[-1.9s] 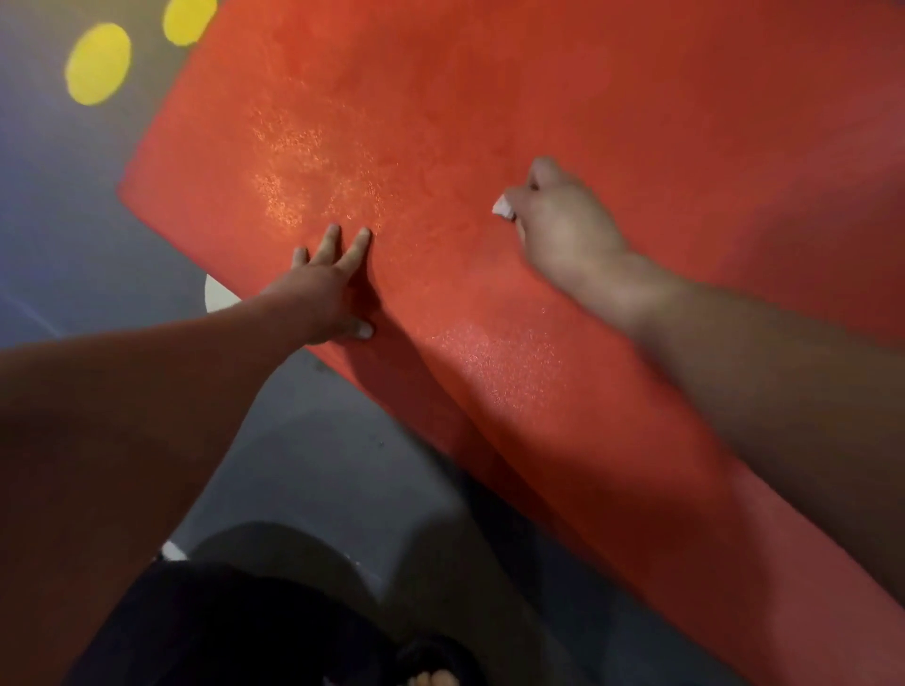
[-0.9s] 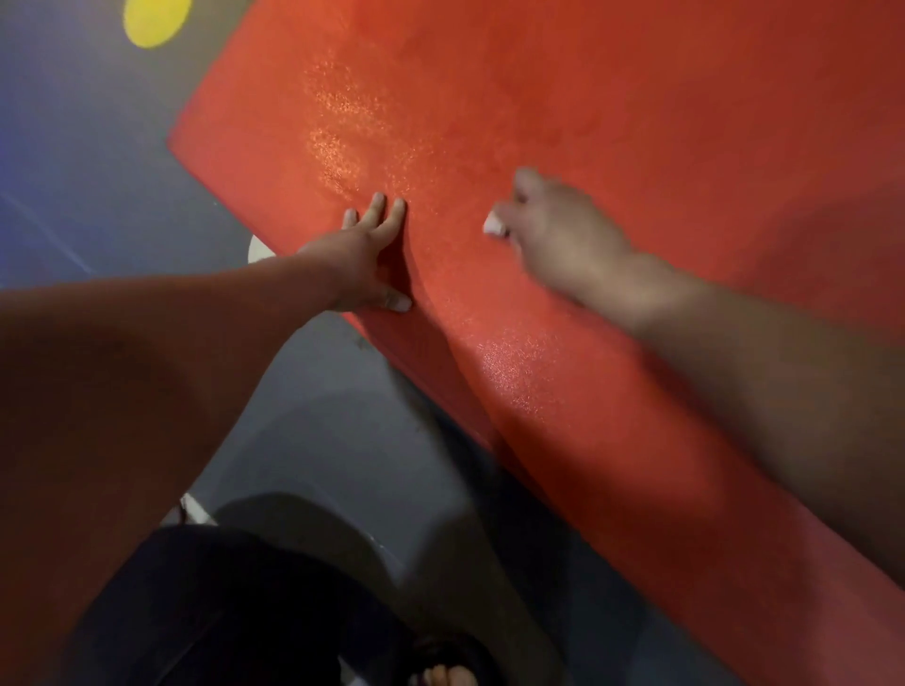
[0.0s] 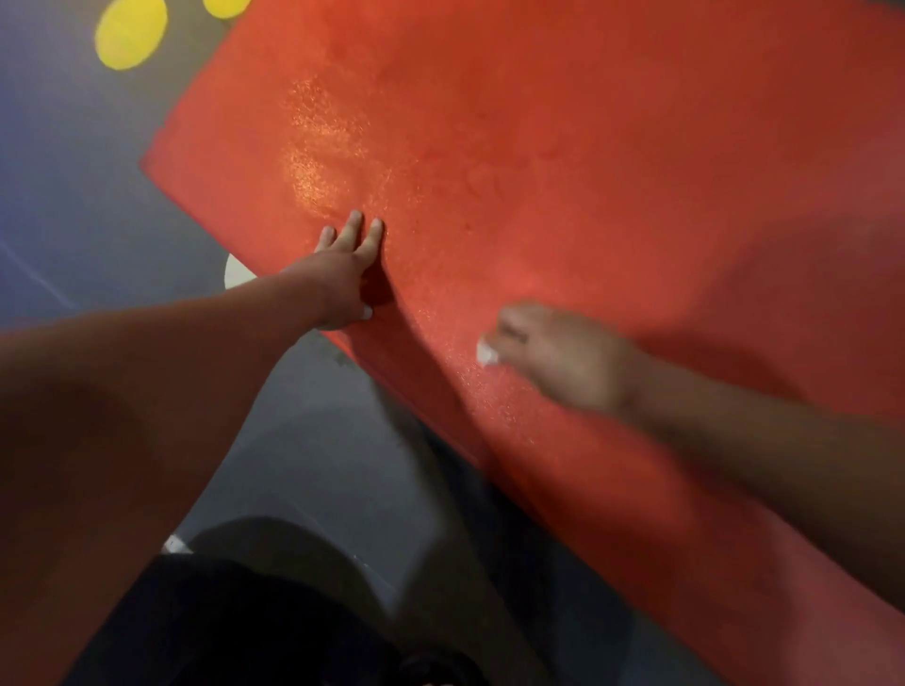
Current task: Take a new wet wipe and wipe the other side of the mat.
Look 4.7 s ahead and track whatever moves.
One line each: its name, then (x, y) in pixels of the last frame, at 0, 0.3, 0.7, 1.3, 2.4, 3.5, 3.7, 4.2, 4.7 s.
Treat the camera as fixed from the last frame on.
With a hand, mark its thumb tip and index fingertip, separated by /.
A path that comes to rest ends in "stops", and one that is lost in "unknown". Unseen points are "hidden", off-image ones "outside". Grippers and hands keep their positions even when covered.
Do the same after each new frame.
white wet wipe: (486, 354) (508, 346) (563, 343) hidden (509, 84) (571, 175) (575, 143) (520, 153) (463, 174)
left hand: (362, 318)/(374, 218) (440, 295)/(370, 211) (435, 323)/(408, 322) unknown
right hand: (505, 361)/(489, 352) (532, 362)/(517, 350) (594, 373)/(572, 346) unknown

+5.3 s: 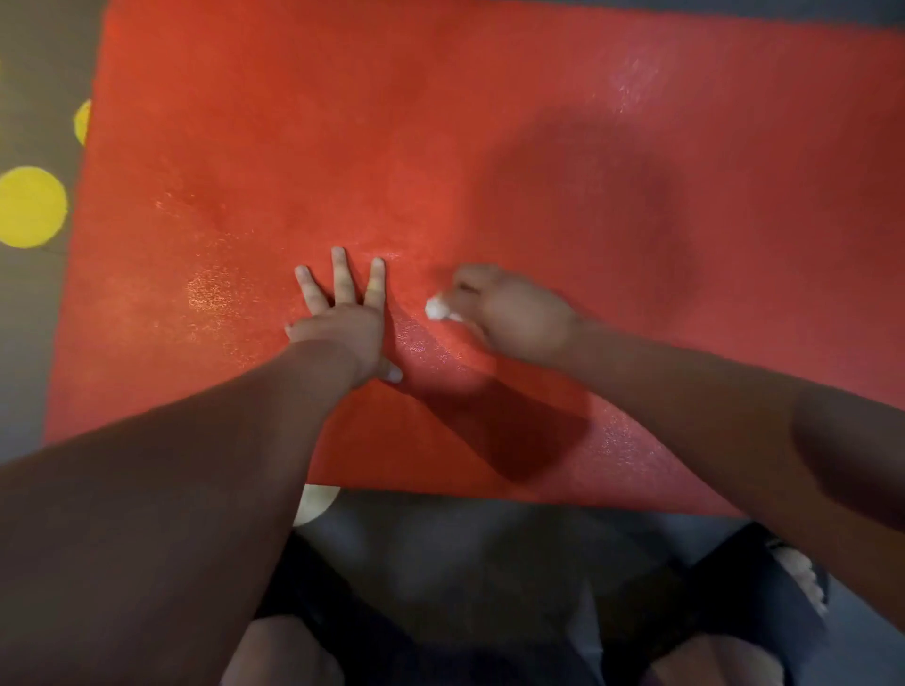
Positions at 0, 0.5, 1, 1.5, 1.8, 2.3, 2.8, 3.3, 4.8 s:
white wet wipe: (437, 308) (443, 385) (452, 397) (437, 474) (538, 409) (703, 399) (629, 341) (534, 212) (546, 69)
left hand: (399, 381)/(379, 260) (398, 377)/(381, 258) (407, 430)/(385, 328) (407, 427)/(385, 328) (406, 427)/(388, 326) (405, 423)/(383, 324) (402, 411)/(382, 323) (386, 261)/(363, 239) (393, 156)/(378, 128)
right hand: (456, 319)/(438, 307) (467, 399)/(447, 380) (470, 409)/(454, 396) (451, 498)/(439, 476) (559, 434)/(549, 415) (716, 400)/(714, 413) (637, 353)/(639, 357) (548, 211)/(554, 221) (554, 86)/(557, 82)

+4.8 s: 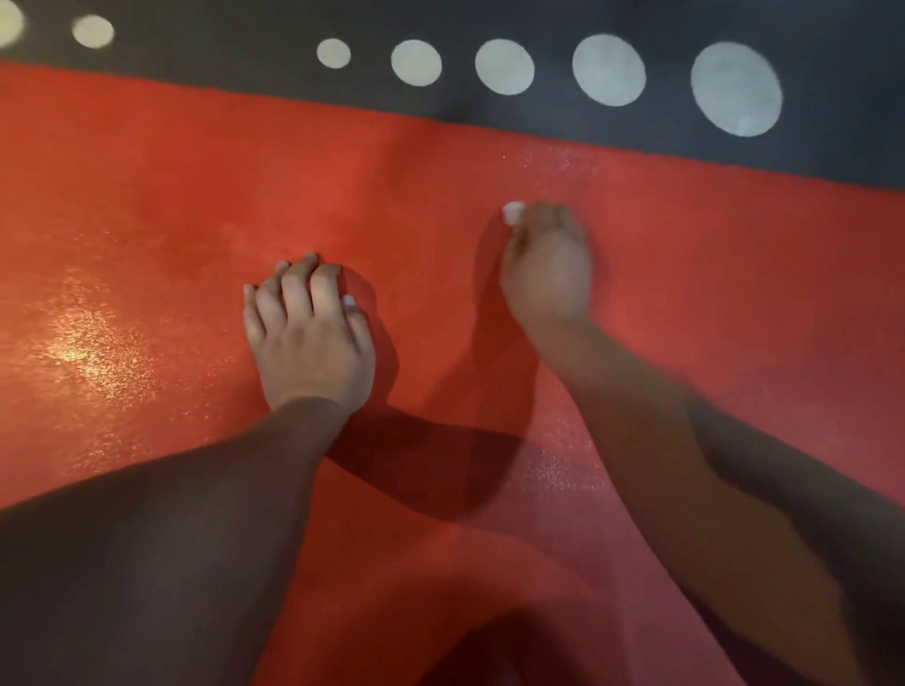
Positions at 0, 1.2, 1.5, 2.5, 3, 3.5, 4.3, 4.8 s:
white wet wipe: (513, 214) (506, 161) (517, 129) (402, 111) (351, 134) (329, 201) (337, 244) (428, 228)
right hand: (523, 233)/(525, 227) (520, 170)/(524, 168) (525, 131)/(520, 139) (414, 124)/(407, 133) (371, 153)/(349, 143) (353, 210)/(333, 202) (368, 256)/(342, 254) (455, 247)/(433, 239)

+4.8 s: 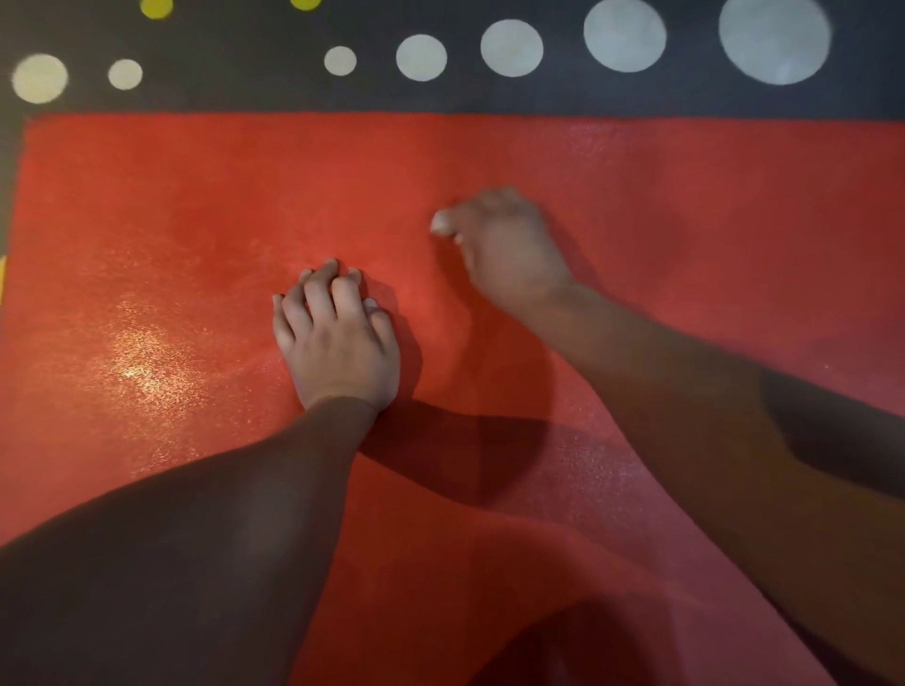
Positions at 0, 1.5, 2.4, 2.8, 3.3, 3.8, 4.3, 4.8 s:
white wet wipe: (441, 222) (466, 287) (401, 261) (364, 298) (361, 256) (367, 260) (404, 428) (425, 535)
left hand: (363, 308)/(348, 283) (363, 312)/(350, 282) (309, 381)/(276, 341) stops
right hand: (470, 239)/(448, 233) (489, 294)/(481, 286) (416, 262)/(418, 255) (380, 305)/(378, 298) (378, 258)/(366, 256) (390, 264)/(373, 259) (426, 424)/(407, 419) (461, 539)/(429, 535)

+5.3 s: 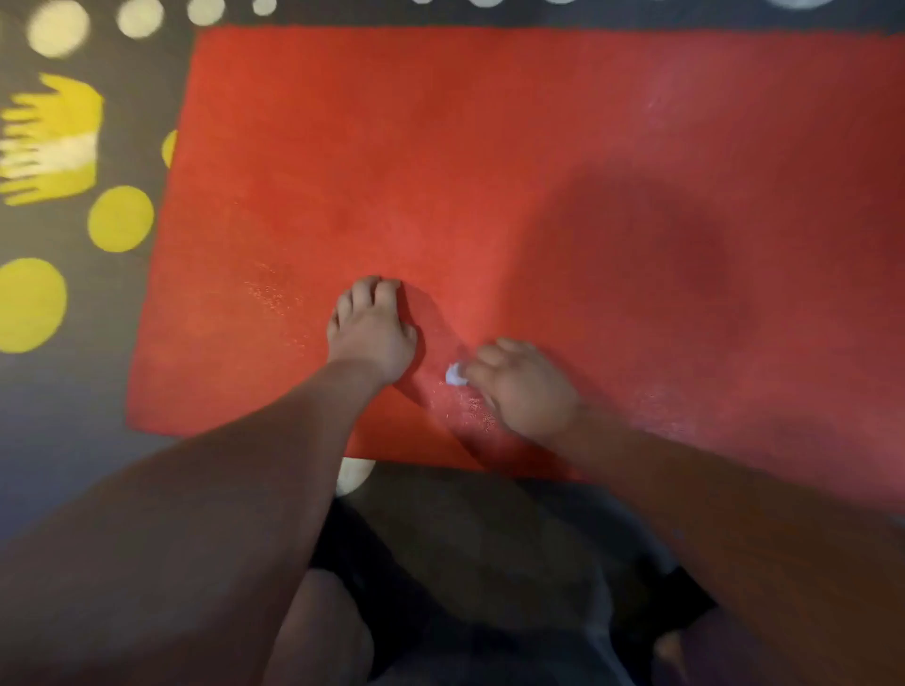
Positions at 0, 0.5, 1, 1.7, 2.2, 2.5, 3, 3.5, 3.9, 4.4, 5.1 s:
white wet wipe: (457, 373) (452, 282) (417, 202) (424, 199) (518, 255) (486, 279) (487, 260) (449, 379) (435, 339) (433, 412) (502, 298)
left hand: (406, 324)/(394, 285) (438, 291)/(434, 262) (404, 230)/(410, 215) (406, 230)/(387, 225) (421, 277)/(424, 287) (368, 317)/(367, 327) (400, 388)/(380, 307) (394, 397)/(380, 311) (394, 395)/(380, 309) (389, 396)/(382, 313) (387, 394)/(380, 311)
right hand: (482, 388)/(459, 379) (472, 291)/(466, 260) (444, 189)/(444, 194) (484, 167)/(478, 162) (527, 246)/(530, 248) (481, 312)/(497, 301) (506, 270)/(496, 256) (457, 380)/(451, 378) (450, 346)/(439, 336) (443, 416)/(439, 419) (501, 308)/(508, 310)

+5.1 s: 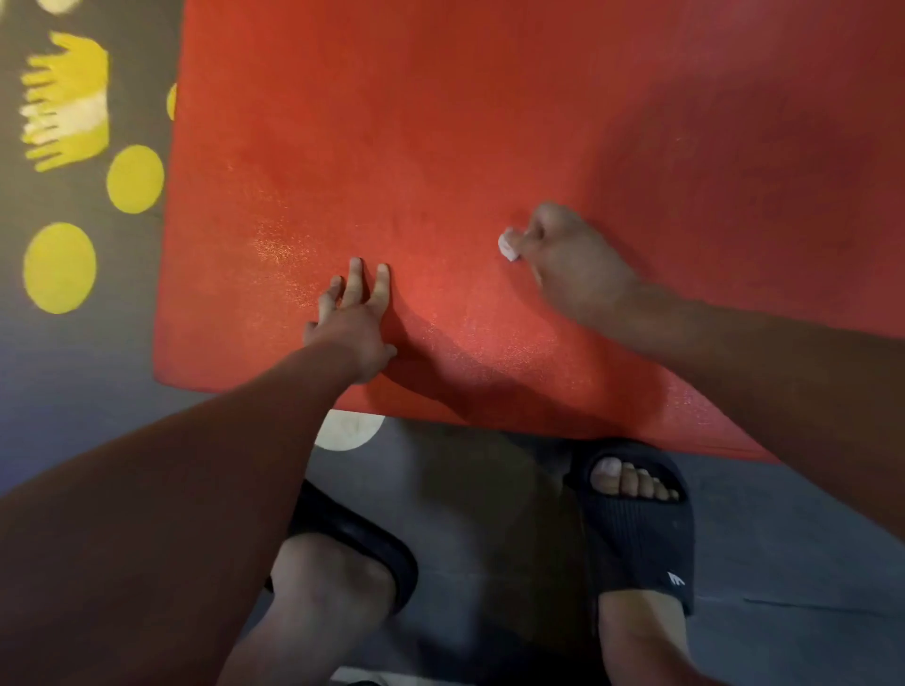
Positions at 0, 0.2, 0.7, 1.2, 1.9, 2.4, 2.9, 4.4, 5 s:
white wet wipe: (509, 245) (478, 395) (444, 407) (414, 416) (391, 290) (420, 184) (419, 156) (344, 210) (348, 360)
left hand: (392, 351)/(382, 264) (390, 351)/(382, 264) (348, 363)/(313, 306) (322, 360)/(278, 301) (319, 360)/(277, 301) (323, 361)/(281, 303) (280, 357)/(246, 298) (301, 359)/(247, 286) (303, 359)/(249, 286)
right hand: (507, 256)/(516, 259) (477, 417)/(483, 411) (464, 417)/(453, 408) (413, 436)/(423, 423) (419, 302)/(403, 296) (439, 192)/(424, 193) (437, 160)/(428, 161) (352, 224)/(357, 222) (354, 358)/(365, 362)

